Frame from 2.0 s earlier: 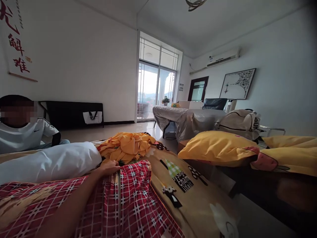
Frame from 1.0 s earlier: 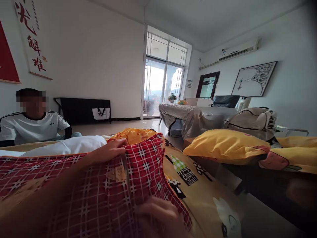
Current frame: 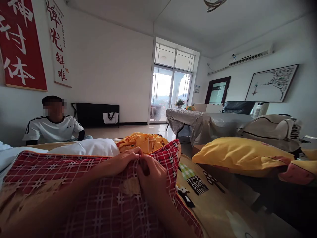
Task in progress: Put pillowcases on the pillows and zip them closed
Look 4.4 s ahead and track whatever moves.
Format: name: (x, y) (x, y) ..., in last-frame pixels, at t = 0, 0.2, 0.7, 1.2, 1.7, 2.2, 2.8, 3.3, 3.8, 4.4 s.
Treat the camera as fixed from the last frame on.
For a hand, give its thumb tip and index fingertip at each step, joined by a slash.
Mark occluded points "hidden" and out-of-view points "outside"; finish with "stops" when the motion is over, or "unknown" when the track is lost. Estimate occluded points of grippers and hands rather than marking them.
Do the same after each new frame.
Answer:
left hand: (140, 153)/(140, 160) (139, 154)/(141, 159) (141, 155)/(140, 158) (141, 154)/(137, 155) (143, 161)/(128, 165) (138, 161)/(127, 165) (137, 161)/(131, 167) (138, 158)/(132, 164) (141, 153)/(137, 159) (138, 149)/(137, 153)
right hand: (142, 163)/(138, 160) (143, 164)/(138, 165) (143, 162)/(139, 164) (140, 162)/(136, 165) (138, 170)/(136, 171) (136, 172)/(134, 169) (138, 167)/(136, 173) (140, 165)/(138, 170) (140, 159)/(138, 163) (144, 169)/(142, 175)

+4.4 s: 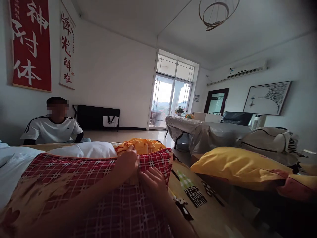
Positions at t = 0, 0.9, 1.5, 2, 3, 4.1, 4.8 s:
red plaid pillow with puppy print: (97, 200) (96, 203) (95, 205) (100, 203) (98, 212) (101, 211) (100, 210)
left hand: (137, 155)/(136, 159) (139, 152)/(136, 159) (137, 146)/(135, 152) (135, 165)/(142, 160) (136, 168)/(139, 171) (143, 190)/(142, 193) (143, 178)/(145, 182)
right hand: (143, 176)/(140, 182) (143, 156)/(142, 160) (144, 173)/(143, 179) (145, 179)/(144, 186) (146, 191)/(145, 198) (147, 190)/(145, 194) (147, 182)/(145, 187)

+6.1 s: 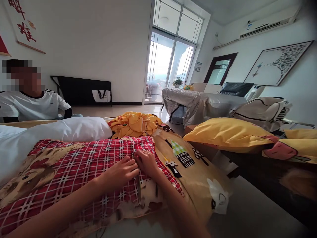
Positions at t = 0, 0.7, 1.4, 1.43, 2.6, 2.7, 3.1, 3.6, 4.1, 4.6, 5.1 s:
left hand: (133, 173)/(133, 177) (137, 150)/(131, 158) (134, 147)/(131, 154) (134, 147)/(131, 153) (136, 191)/(138, 188) (136, 194)/(140, 188) (139, 204)/(143, 200) (136, 171)/(135, 177) (140, 165)/(135, 168) (138, 165)/(135, 174) (140, 164)/(137, 173)
right hand: (136, 156)/(135, 159) (137, 155)/(135, 159) (141, 175)/(140, 181) (141, 175)/(140, 181) (143, 175)/(141, 180) (143, 175)/(141, 180) (144, 175)/(142, 179) (143, 173)/(141, 177) (146, 176)/(141, 177) (144, 182)/(138, 180) (149, 192)/(143, 191)

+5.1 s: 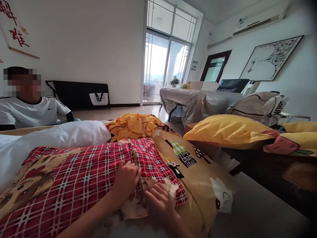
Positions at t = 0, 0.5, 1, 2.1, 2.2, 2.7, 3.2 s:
left hand: (140, 167)/(138, 177) (140, 164)/(138, 174) (140, 166)/(137, 175) (138, 193)/(138, 202) (140, 195)/(140, 203) (126, 170)/(132, 165) (139, 162)/(145, 155)
right hand: (150, 196)/(144, 196) (146, 200)/(142, 204) (145, 204)/(146, 212) (146, 220)/(143, 220) (147, 220)/(142, 219) (143, 211)/(148, 224) (143, 202)/(146, 213)

